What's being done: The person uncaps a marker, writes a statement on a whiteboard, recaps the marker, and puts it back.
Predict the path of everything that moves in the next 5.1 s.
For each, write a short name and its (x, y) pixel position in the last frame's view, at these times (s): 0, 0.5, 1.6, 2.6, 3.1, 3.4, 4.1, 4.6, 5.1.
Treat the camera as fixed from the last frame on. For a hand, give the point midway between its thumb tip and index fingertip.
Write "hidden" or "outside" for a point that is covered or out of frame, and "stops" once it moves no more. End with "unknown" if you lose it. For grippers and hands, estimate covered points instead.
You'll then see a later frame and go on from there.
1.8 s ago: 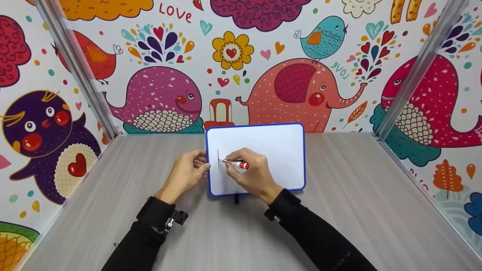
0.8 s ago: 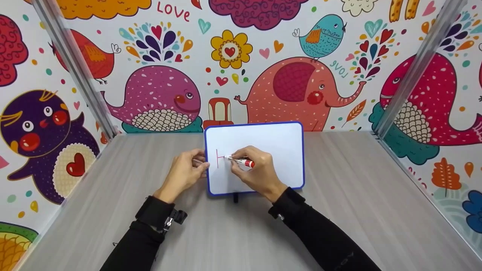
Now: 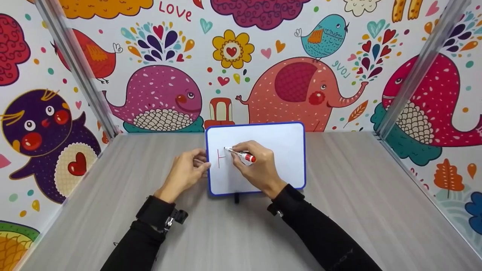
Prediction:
red and white marker: (242, 154) (243, 159) (242, 170) (246, 165) (246, 165) (249, 165) (251, 160) (246, 163) (248, 168)
right hand: (233, 156) (233, 161) (233, 173) (236, 168) (237, 168) (239, 168) (240, 162) (236, 164) (237, 170)

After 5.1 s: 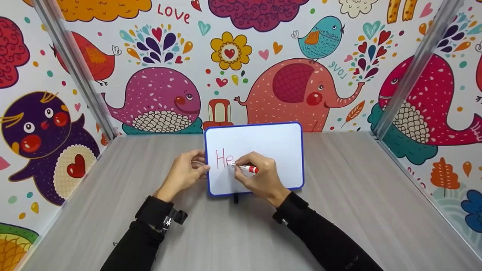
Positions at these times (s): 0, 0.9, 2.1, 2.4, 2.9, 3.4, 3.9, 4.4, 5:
red and white marker: (246, 168) (255, 162) (254, 154) (254, 157) (253, 164) (254, 164) (258, 154) (258, 152) (257, 160)
right hand: (236, 170) (245, 165) (244, 155) (244, 159) (243, 167) (245, 167) (248, 155) (248, 152) (248, 162)

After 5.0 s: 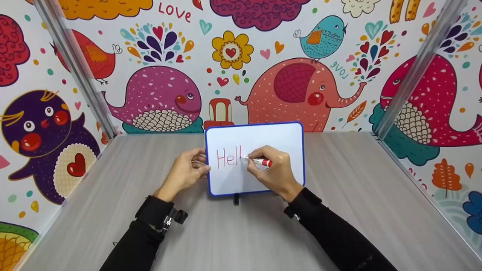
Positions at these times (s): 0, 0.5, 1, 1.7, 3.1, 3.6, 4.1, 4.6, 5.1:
red and white marker: (258, 160) (259, 165) (264, 159) (263, 161) (265, 164) (261, 161) (268, 156) (280, 155) (280, 157)
right hand: (249, 162) (249, 168) (254, 161) (252, 163) (255, 168) (251, 164) (258, 158) (270, 157) (270, 159)

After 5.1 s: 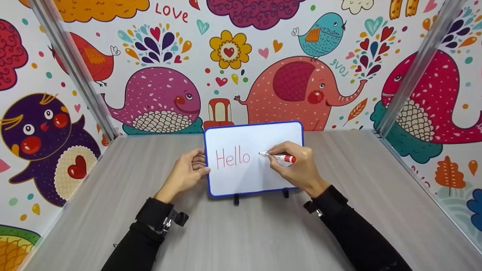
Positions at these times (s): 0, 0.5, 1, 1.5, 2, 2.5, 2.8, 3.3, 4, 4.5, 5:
red and white marker: (279, 157) (277, 157) (277, 157) (279, 159) (279, 159) (281, 155) (283, 158) (285, 156) (288, 153) (290, 157) (288, 158)
right hand: (269, 159) (267, 160) (266, 160) (268, 162) (270, 162) (271, 158) (273, 160) (275, 158) (279, 155) (279, 159) (278, 160)

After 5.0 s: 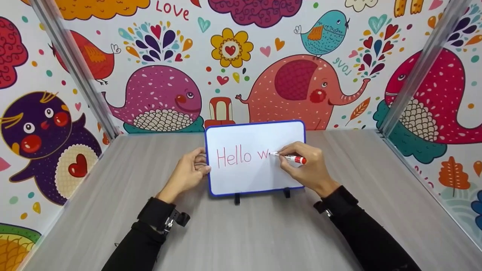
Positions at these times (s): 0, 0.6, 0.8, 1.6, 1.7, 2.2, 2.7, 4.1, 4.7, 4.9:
red and white marker: (290, 157) (292, 155) (293, 155) (290, 160) (290, 159) (293, 155) (302, 153) (299, 155) stops
right hand: (279, 160) (281, 157) (282, 157) (280, 162) (280, 162) (282, 156) (290, 154) (288, 157) (288, 162) (288, 161)

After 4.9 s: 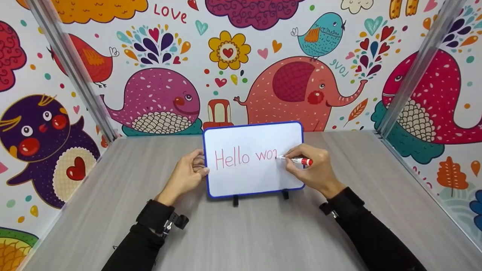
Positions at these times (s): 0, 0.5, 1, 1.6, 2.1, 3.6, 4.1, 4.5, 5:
red and white marker: (297, 160) (300, 155) (300, 155) (303, 151) (303, 152) (306, 154) (314, 150) (318, 151) (311, 156)
right hand: (286, 162) (290, 157) (291, 155) (294, 151) (294, 152) (297, 155) (302, 150) (306, 153) (301, 157)

